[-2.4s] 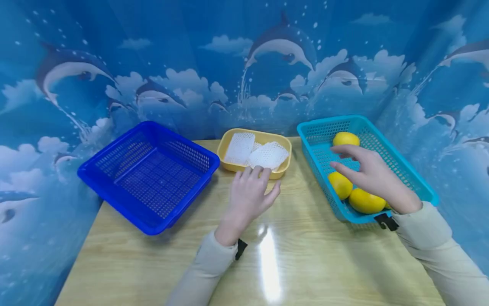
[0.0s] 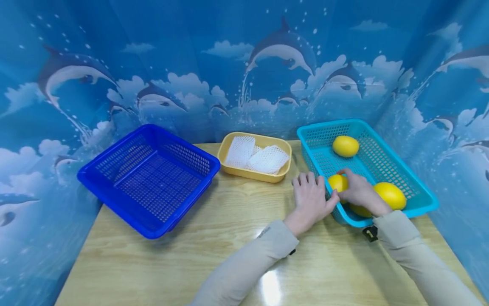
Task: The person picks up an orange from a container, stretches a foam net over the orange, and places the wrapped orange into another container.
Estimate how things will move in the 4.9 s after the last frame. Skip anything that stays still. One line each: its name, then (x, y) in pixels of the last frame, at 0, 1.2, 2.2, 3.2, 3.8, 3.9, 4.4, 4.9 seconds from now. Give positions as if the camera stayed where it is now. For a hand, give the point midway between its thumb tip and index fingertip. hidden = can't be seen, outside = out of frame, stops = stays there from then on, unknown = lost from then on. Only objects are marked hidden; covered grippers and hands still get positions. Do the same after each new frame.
yellow orange: (338, 185) (342, 177) (333, 178) (293, 204) (276, 216) (275, 218) (269, 226) (269, 228)
left hand: (326, 187) (321, 189) (296, 205) (276, 221) (273, 226) stops
right hand: (336, 183) (338, 175) (331, 176) (291, 204) (276, 215) (274, 218) stops

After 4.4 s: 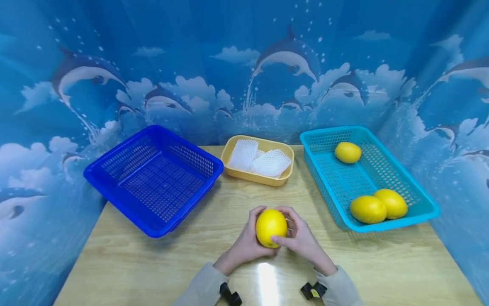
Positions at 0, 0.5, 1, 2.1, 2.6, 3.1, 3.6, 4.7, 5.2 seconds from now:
right hand: (273, 223) (273, 221) (274, 228) (283, 206) (285, 187) (283, 167) (279, 169) (275, 171) (276, 159)

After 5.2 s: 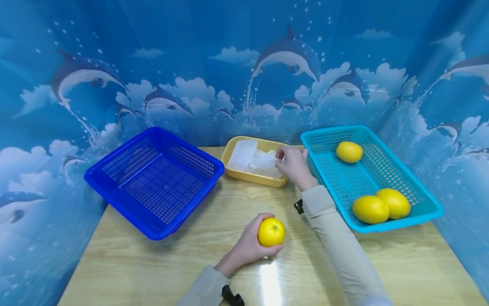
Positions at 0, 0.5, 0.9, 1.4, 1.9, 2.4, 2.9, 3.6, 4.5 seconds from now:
white foam net sleeve: (267, 159) (271, 150) (283, 141) (290, 153) (284, 182) (279, 200) (281, 205) (278, 212) (276, 227)
left hand: (278, 232) (278, 231) (278, 232) (278, 232) (266, 215) (258, 206) (258, 208) (264, 208) (260, 217)
right hand: (277, 159) (282, 150) (291, 150) (296, 168) (292, 200) (287, 220) (285, 226) (280, 221) unknown

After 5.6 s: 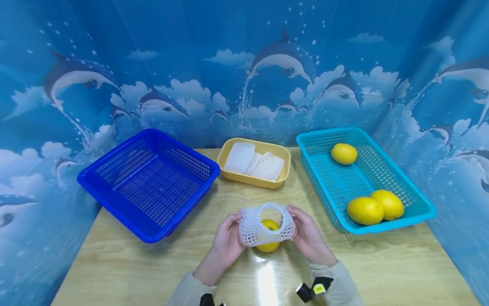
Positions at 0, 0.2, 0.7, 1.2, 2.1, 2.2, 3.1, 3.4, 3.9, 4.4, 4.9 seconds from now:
yellow orange: (267, 236) (267, 236) (267, 236) (267, 236) (269, 233) (268, 234) (262, 232) stops
left hand: (243, 212) (242, 214) (244, 219) (247, 224) (267, 230) (271, 233) (266, 230) stops
right hand: (287, 210) (284, 214) (278, 218) (279, 222) (278, 221) (278, 221) (266, 220) (268, 220) stops

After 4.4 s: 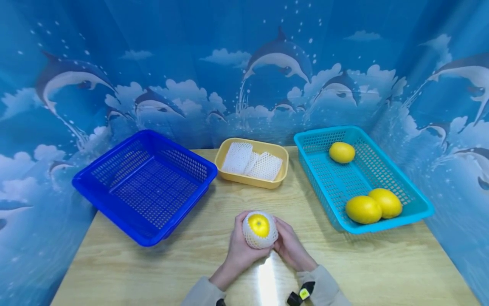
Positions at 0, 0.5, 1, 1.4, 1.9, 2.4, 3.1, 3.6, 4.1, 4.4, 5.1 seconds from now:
yellow orange: (260, 229) (259, 229) (259, 228) (256, 227) (255, 227) (256, 228) (259, 223) (260, 222) (260, 221) (258, 222) (244, 228)
white foam net sleeve: (260, 229) (260, 230) (259, 229) (257, 229) (256, 229) (258, 231) (259, 224) (261, 223) (260, 221) (258, 222) (244, 228)
left hand: (262, 230) (263, 230) (262, 229) (260, 228) (258, 225) (257, 225) (252, 221) (252, 220) (250, 217) (253, 217) (246, 221)

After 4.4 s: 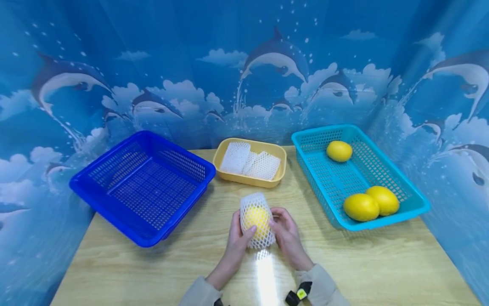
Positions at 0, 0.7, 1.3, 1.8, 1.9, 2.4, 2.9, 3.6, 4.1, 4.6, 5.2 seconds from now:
yellow orange: (257, 221) (242, 227) (207, 227) (177, 198) (174, 195) (152, 166) (138, 148) (139, 151) (141, 156) (145, 157) (151, 159)
white foam net sleeve: (257, 221) (243, 227) (208, 227) (178, 198) (174, 195) (153, 165) (139, 146) (141, 150) (143, 154) (148, 155) (153, 157)
left hand: (251, 216) (244, 220) (211, 217) (180, 188) (177, 185) (154, 158) (139, 140) (139, 145) (141, 153) (146, 156) (150, 160)
right hand: (268, 216) (263, 215) (231, 194) (207, 182) (203, 182) (200, 182) (200, 185) stops

